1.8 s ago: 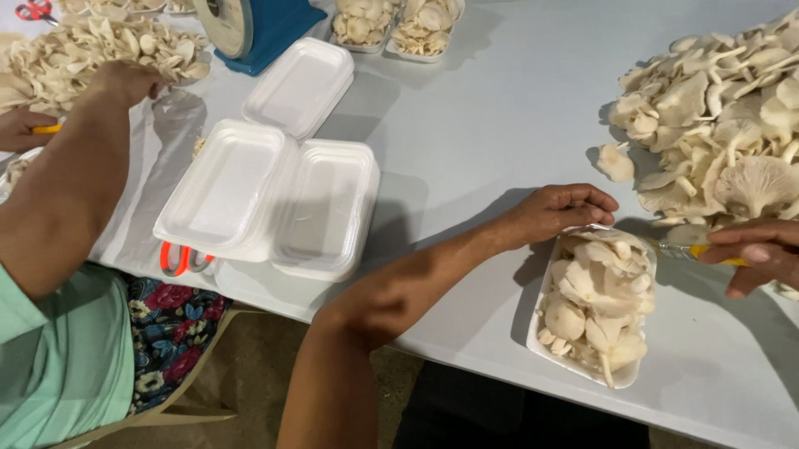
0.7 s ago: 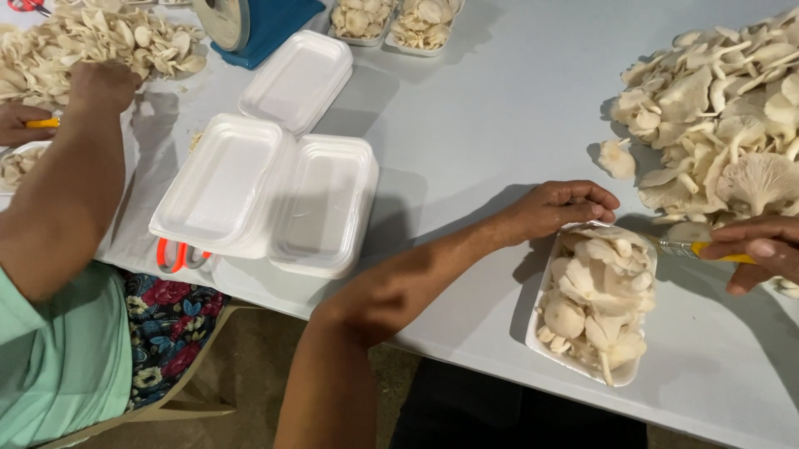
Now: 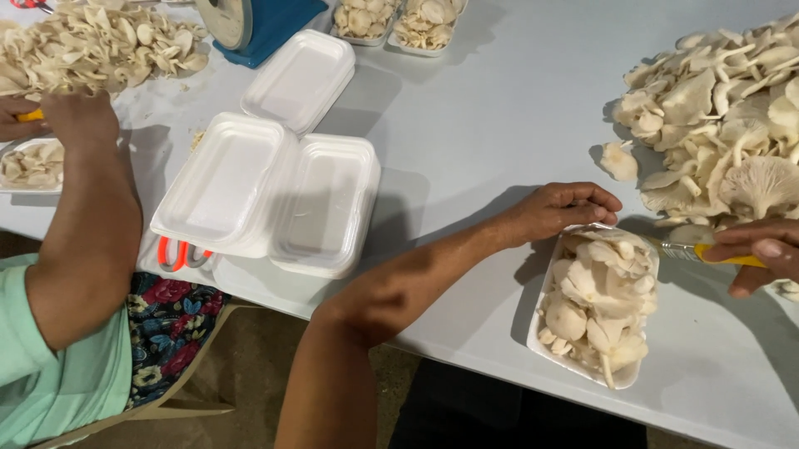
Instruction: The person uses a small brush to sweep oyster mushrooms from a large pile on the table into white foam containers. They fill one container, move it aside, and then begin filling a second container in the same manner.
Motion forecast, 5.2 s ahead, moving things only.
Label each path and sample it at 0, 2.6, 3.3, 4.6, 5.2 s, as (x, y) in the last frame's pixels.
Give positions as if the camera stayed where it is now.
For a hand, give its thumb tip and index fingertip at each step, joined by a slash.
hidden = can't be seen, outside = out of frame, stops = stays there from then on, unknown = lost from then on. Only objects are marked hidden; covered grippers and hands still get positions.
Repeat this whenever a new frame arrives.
yellow and black handled brush: (722, 254) (708, 235) outside outside outside
small oyster mushroom cap: (618, 161) (618, 161) (618, 161) (597, 149) (654, 176)
left hand: (604, 213)/(617, 209) (578, 196)/(587, 193) (570, 212)/(573, 210) (585, 152)/(586, 143) (647, 169)/(648, 154)
right hand: (757, 249)/(727, 226) (734, 223)/(704, 213) outside outside outside

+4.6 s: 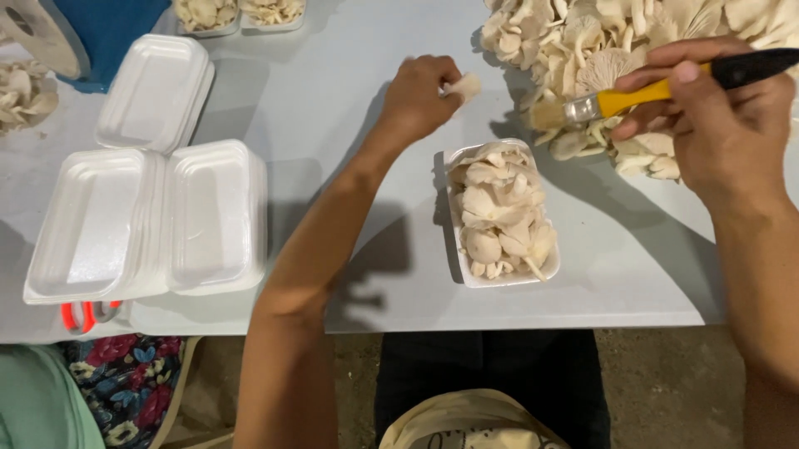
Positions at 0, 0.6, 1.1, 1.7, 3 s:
yellow and black handled brush: (649, 95) (664, 77) (711, 44) (678, 74) (652, 81)
small oyster mushroom cap: (464, 87) (495, 105) (501, 196) (482, 208) (481, 200)
left hand: (456, 93)/(455, 84) (486, 101)/(487, 84) (487, 183)/(489, 172) (491, 227)/(487, 227) (485, 297)/(505, 292)
right hand: (672, 69)/(647, 61) (713, 65)/(688, 62) outside/(727, 20) (787, 42)/(731, 41) (789, 74)/(682, 113)

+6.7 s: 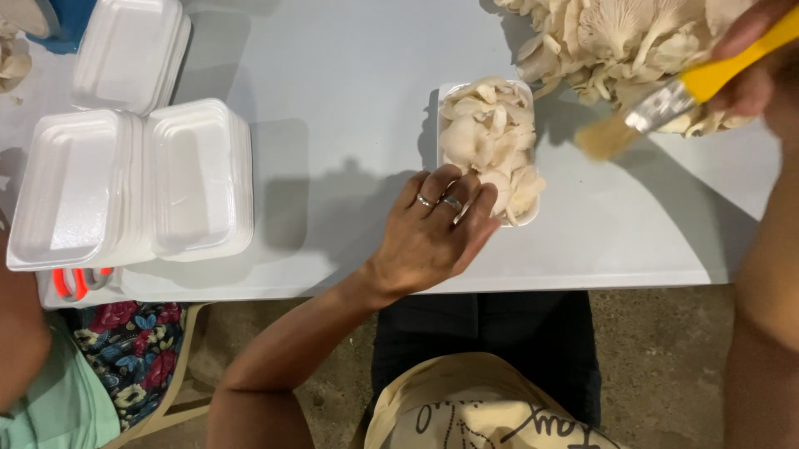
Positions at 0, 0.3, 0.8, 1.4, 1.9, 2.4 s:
yellow and black handled brush: (705, 82) (613, 109) (614, 101) (642, 95) (601, 103) (605, 99)
left hand: (500, 213)/(489, 190) (498, 213)/(487, 196) (491, 214)/(484, 197) (448, 205)/(455, 192) (460, 196)/(478, 180) (457, 200)/(456, 218)
right hand: (795, 74)/(725, 48) (621, 67)/(603, 78) (623, 59)/(596, 65) (667, 35)/(643, 45) (617, 61)/(590, 64) (627, 50)/(600, 54)

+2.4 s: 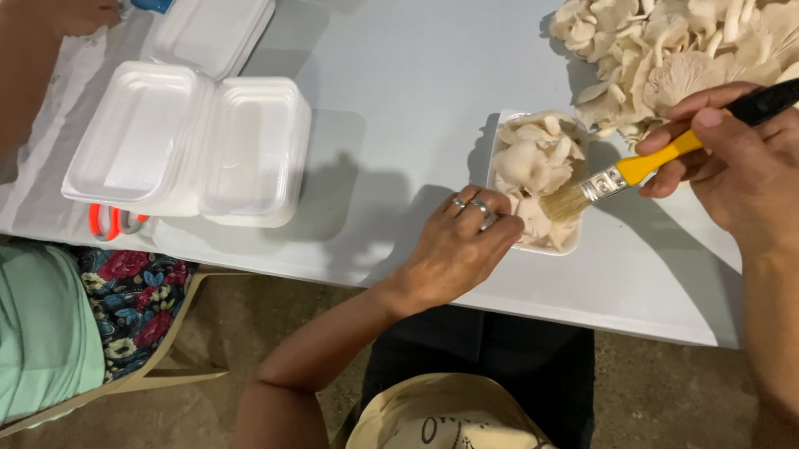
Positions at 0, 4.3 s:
yellow and black handled brush: (668, 152) (758, 296)
white foam tray of mushrooms: (537, 181) (468, 89)
left hand: (509, 217)/(505, 233) (432, 132)/(432, 113)
right hand: (699, 110)/(671, 110) outside/(798, 311)

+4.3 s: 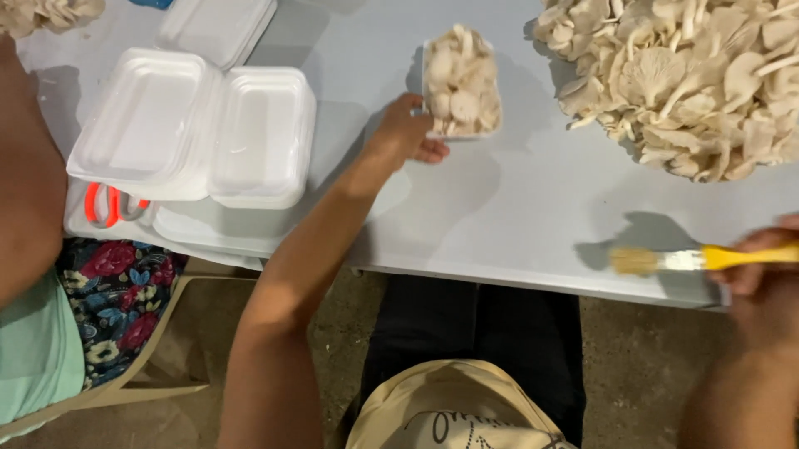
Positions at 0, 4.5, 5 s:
yellow and black handled brush: (724, 258) (649, 264) (646, 259)
right hand: outside/(757, 269) (709, 233)/(672, 236) (702, 231)/(676, 227)

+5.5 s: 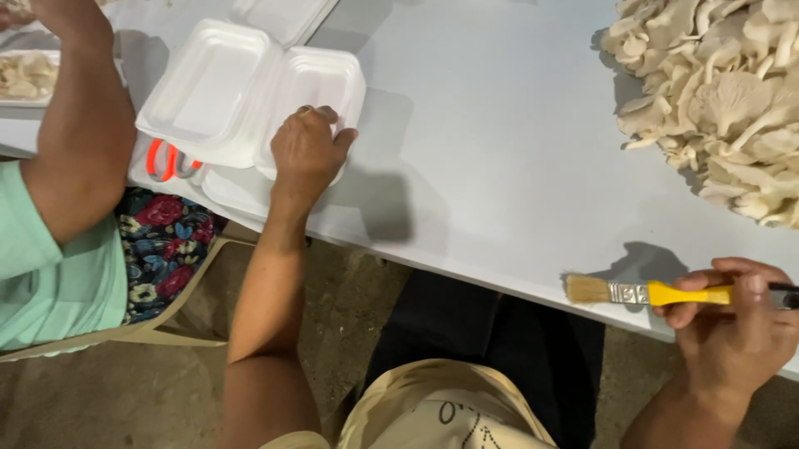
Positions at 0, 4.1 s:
empty white foam tray: (317, 97) (578, 170)
left hand: (351, 131)/(335, 123) (555, 146)/(550, 110)

